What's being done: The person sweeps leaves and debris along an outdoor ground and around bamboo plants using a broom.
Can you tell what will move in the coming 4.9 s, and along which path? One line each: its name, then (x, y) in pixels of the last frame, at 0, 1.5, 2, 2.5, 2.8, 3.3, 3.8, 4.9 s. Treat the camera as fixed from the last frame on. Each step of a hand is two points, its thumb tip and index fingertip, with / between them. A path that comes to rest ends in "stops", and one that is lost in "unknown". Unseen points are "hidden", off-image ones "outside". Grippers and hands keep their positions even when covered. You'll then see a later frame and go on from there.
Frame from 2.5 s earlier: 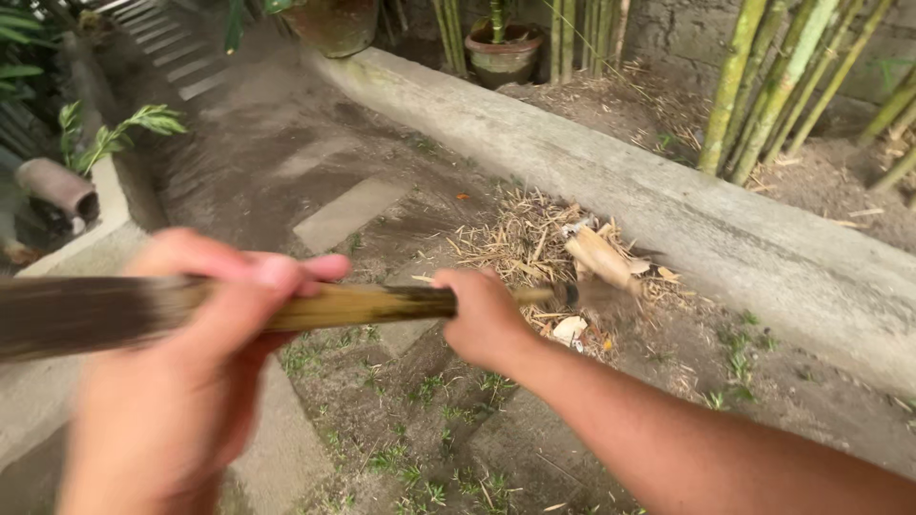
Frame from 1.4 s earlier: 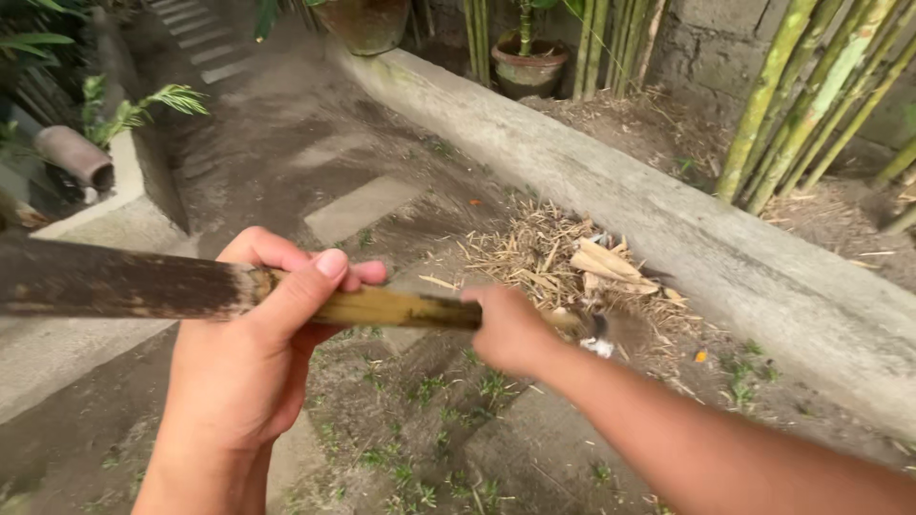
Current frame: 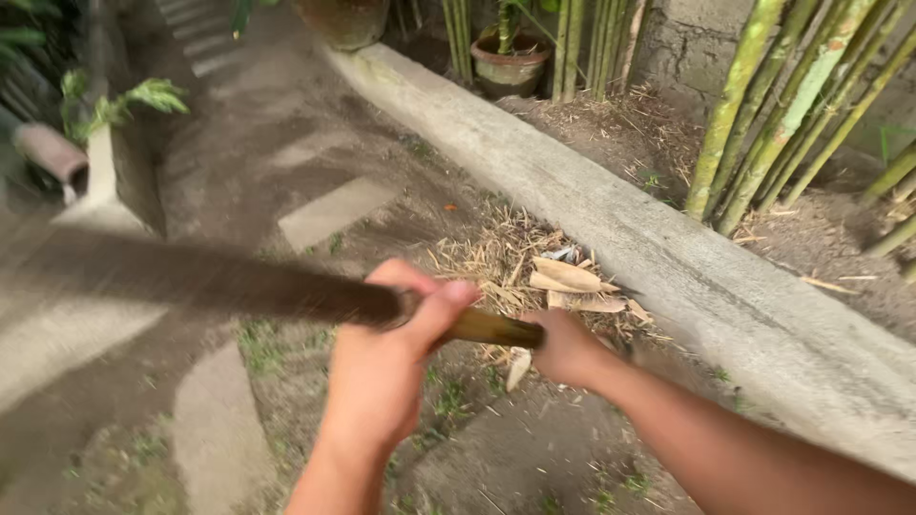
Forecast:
bamboo-handled broom: (472, 325) (206, 255) (68, 252) (152, 340) (156, 316) (283, 275) (292, 222) (263, 169)
left hand: (457, 292)/(444, 303) (81, 134)/(70, 150) outside (48, 293)/(42, 314) (12, 271)/(7, 297) (210, 229)/(202, 242) (230, 156)/(223, 175) (209, 121)/(201, 127)
right hand: (543, 358)/(517, 346) (293, 328)/(291, 319) (196, 299)/(186, 283) (267, 334)/(251, 333) (285, 313)/(268, 311) (369, 283)/(359, 281) (376, 248)/(365, 248) (336, 203)/(326, 199)

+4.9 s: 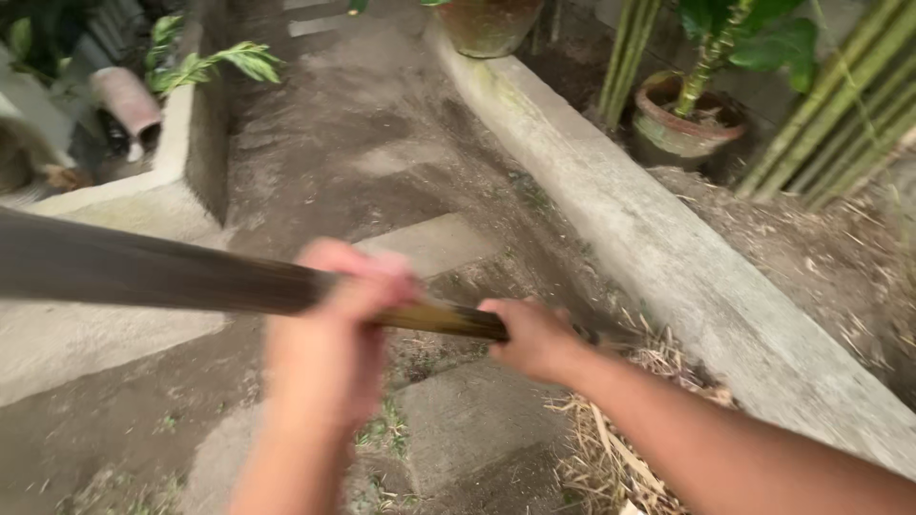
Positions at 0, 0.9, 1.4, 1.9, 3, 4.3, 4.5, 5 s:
bamboo-handled broom: (422, 315) (613, 44) (588, 7) outside (730, 54) (720, 7) (771, 63) outside
left hand: (385, 274)/(368, 282) outside outside outside outside outside outside outside
right hand: (495, 352)/(478, 336) (660, 151)/(664, 131) (620, 100)/(630, 83) (633, 68)/(649, 59) (742, 115)/(748, 115) (753, 110)/(759, 105) (777, 142)/(772, 133) (737, 101)/(726, 93)

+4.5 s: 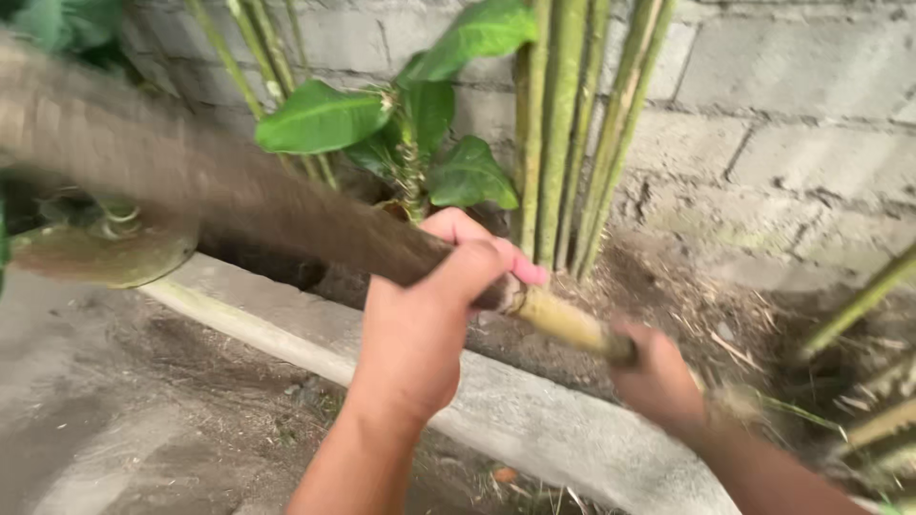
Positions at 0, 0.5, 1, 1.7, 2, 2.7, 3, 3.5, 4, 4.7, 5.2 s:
bamboo-handled broom: (551, 315) (412, 267) (388, 226) (463, 258) (520, 277) (567, 279) (572, 304) (576, 294) (560, 277) (558, 299) (548, 319)
left hand: (483, 254)/(480, 266) (256, 167)/(266, 204) (220, 135)/(215, 155) (417, 194)/(413, 211) (510, 224)/(492, 224) (553, 304)/(585, 268) (653, 267)/(642, 272) (716, 276)/(688, 268) (645, 261)/(634, 250) (618, 281)/(615, 269) (607, 283)/(601, 278)
right hand: (604, 350)/(591, 339) (526, 327)/(505, 318) (511, 287)/(500, 278) (532, 299)/(519, 292) (589, 322)/(578, 307) (629, 305)/(604, 283) (657, 346)/(646, 338) (684, 318)/(688, 304) (684, 322)/(672, 316) (675, 322)/(650, 316) (641, 307)/(619, 303)

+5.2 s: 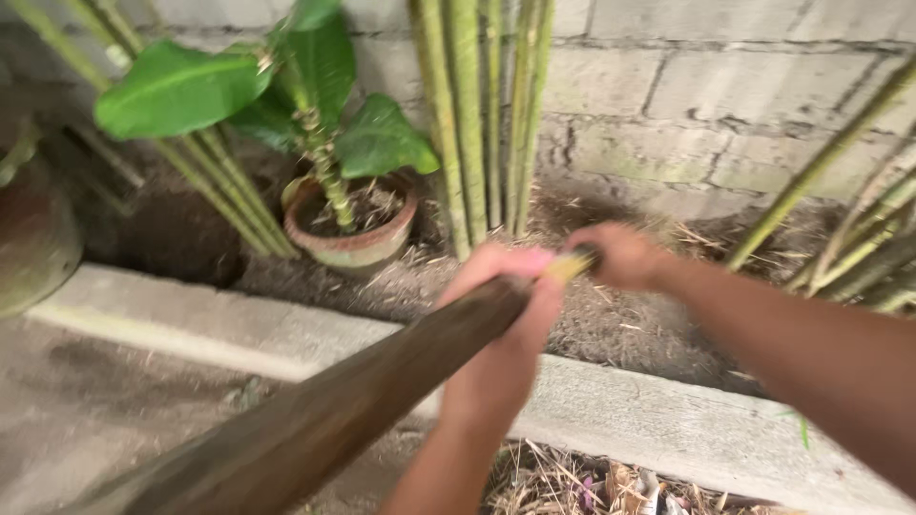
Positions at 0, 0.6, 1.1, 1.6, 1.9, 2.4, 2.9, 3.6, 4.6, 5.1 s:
bamboo-handled broom: (494, 305) (493, 295) (449, 293) (432, 328) (452, 288) (385, 215) (530, 95) (565, 32) (611, 36) (669, 23)
left hand: (555, 271)/(548, 266) (548, 281)/(540, 273) (428, 315)/(411, 309) (491, 310)/(481, 312) (528, 275)/(520, 270) (285, 127)/(263, 132) outside/(498, 13) unknown
right hand: (589, 273)/(567, 270) (597, 271)/(578, 263) (516, 279)/(500, 283) (530, 282)/(522, 287) (538, 247)/(519, 240) (524, 252)/(505, 238) (571, 179)/(569, 171) (577, 125)/(575, 118) (702, 110)/(688, 97) (672, 131)/(681, 125)

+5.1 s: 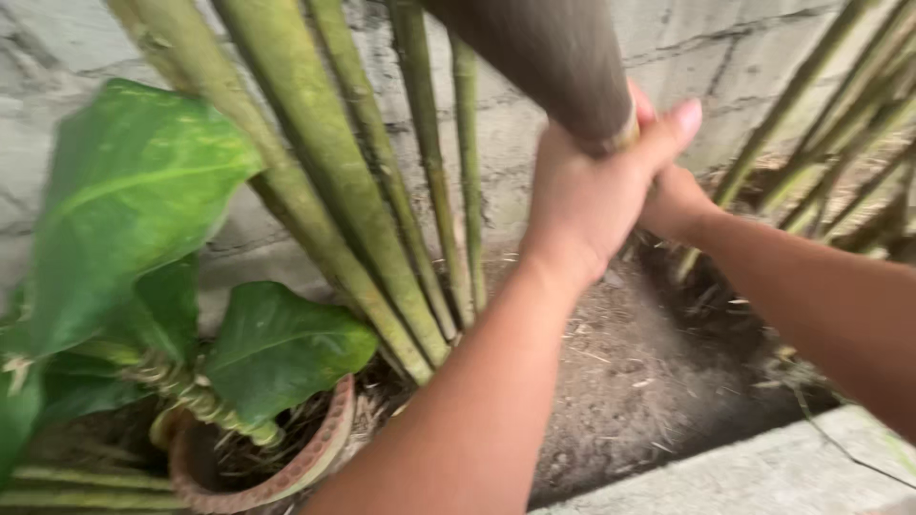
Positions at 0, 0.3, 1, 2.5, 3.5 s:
bamboo-handled broom: (601, 117) (567, 80) (564, 81) (619, 68) (602, 35)
left hand: (679, 122)/(650, 148) outside/(570, 9) unknown
right hand: (624, 210)/(626, 197) (629, 162)/(610, 137) (586, 174)/(577, 160) (630, 201)/(625, 188) (692, 108)/(682, 86)

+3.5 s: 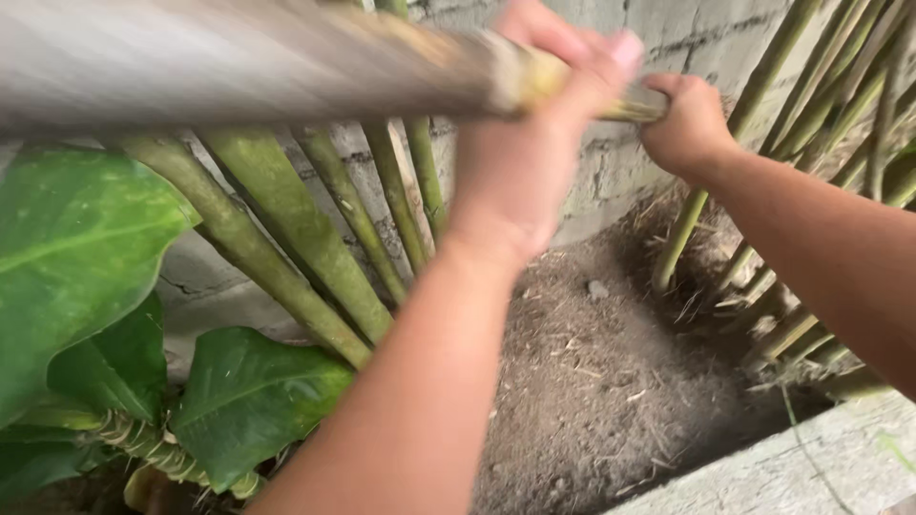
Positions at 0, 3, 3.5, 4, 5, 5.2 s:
bamboo-handled broom: (527, 79) (460, 109) (539, 166) (415, 102) (515, 84) (565, 123)
left hand: (626, 58)/(596, 69) outside (563, 32)/(536, 67) (411, 43)/(391, 36) (597, 54)/(560, 72) (607, 62)/(579, 78)
right hand: (636, 131)/(625, 110) (555, 225)/(535, 212) (542, 213)/(537, 210) (528, 212)/(514, 202) (625, 156)/(611, 144) (591, 203)/(575, 184)

